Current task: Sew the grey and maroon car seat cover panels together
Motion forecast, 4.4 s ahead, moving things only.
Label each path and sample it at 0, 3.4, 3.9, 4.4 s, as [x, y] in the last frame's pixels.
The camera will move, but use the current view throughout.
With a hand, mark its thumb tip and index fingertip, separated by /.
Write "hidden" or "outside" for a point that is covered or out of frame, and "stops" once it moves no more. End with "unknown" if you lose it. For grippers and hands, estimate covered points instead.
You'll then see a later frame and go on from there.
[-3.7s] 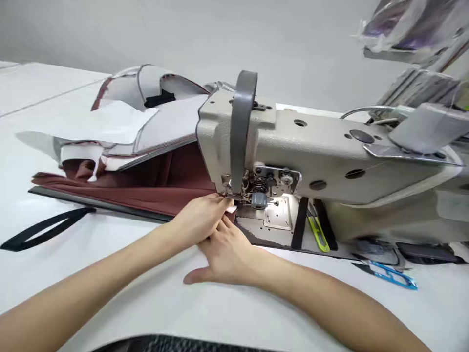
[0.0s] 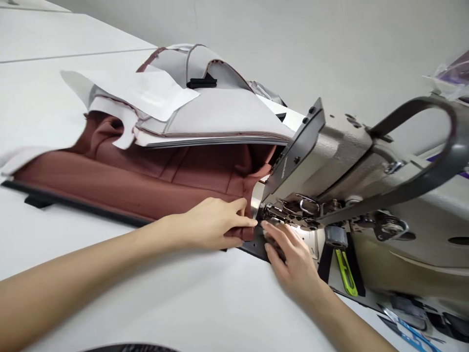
grey and maroon seat cover with black strap: [176, 142] hidden hidden outside

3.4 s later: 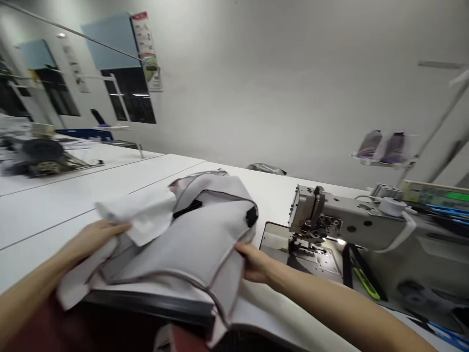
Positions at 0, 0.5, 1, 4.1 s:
grey and maroon seat cover with black strap: [176, 254] [157, 229] [247, 139] hidden
right hand: [229, 243]/[228, 246] [209, 203]/[204, 200] [275, 118]/[273, 110] [248, 265]/[243, 242]

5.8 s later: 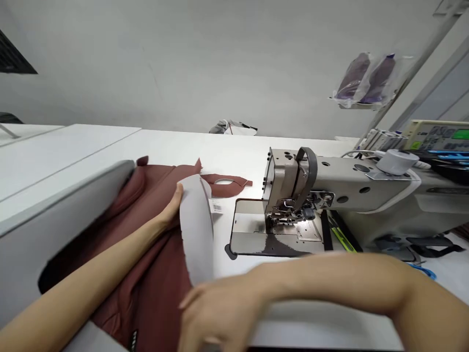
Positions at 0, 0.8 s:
maroon seat cover with grey backing: [125, 254] [179, 247]
left hand: [186, 179]/[210, 190] [257, 260]/[263, 231]

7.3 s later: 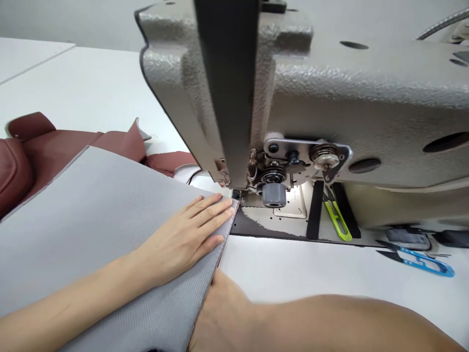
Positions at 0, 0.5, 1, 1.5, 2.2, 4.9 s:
maroon seat cover with grey backing: [62, 161] [17, 176] [5, 179] [13, 173] [17, 181] outside
grey fabric panel with black strips: [110, 259] [98, 271] [104, 284] [101, 279] [103, 286] [87, 264]
left hand: [221, 238]/[236, 211] [225, 230]/[235, 207] [231, 225]/[239, 202] [232, 223]/[238, 204] [227, 255]/[234, 233] unknown

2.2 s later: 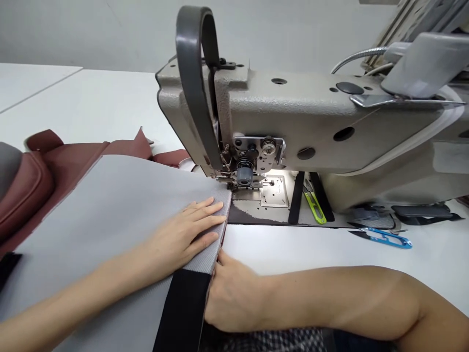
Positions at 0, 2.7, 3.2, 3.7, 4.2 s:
maroon seat cover with grey backing: [59, 176] [28, 175] [56, 168] [75, 161] [79, 160]
grey fabric panel with black strips: [117, 259] [102, 247] [118, 231] [127, 218] [136, 211]
right hand: [202, 295]/[195, 295] [188, 304]/[189, 302] [196, 298]/[198, 301] [202, 279]/[205, 284] [213, 269]/[215, 272]

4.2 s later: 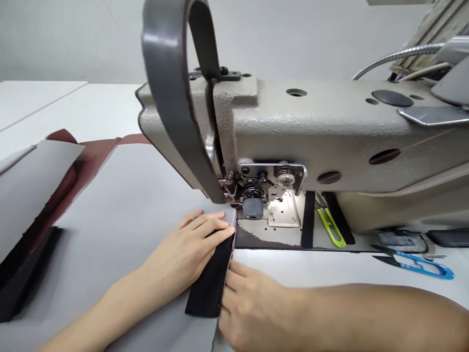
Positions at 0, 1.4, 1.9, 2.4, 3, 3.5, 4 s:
maroon seat cover with grey backing: [62, 191] [41, 175] [42, 185] [44, 187] [49, 187] [54, 186] [59, 187]
grey fabric panel with black strips: [128, 244] [120, 231] stops
left hand: [216, 240]/[234, 234] [222, 231]/[231, 226] [222, 234]/[229, 228] [227, 236]/[230, 229] [227, 234]/[229, 226] [227, 233]/[229, 225] [227, 236]/[235, 224]
right hand: [218, 314]/[221, 315] [200, 296]/[217, 291] [221, 279]/[222, 290] [274, 205]/[277, 213] [278, 205]/[275, 215] [285, 207]/[271, 208] [287, 209]/[268, 201]

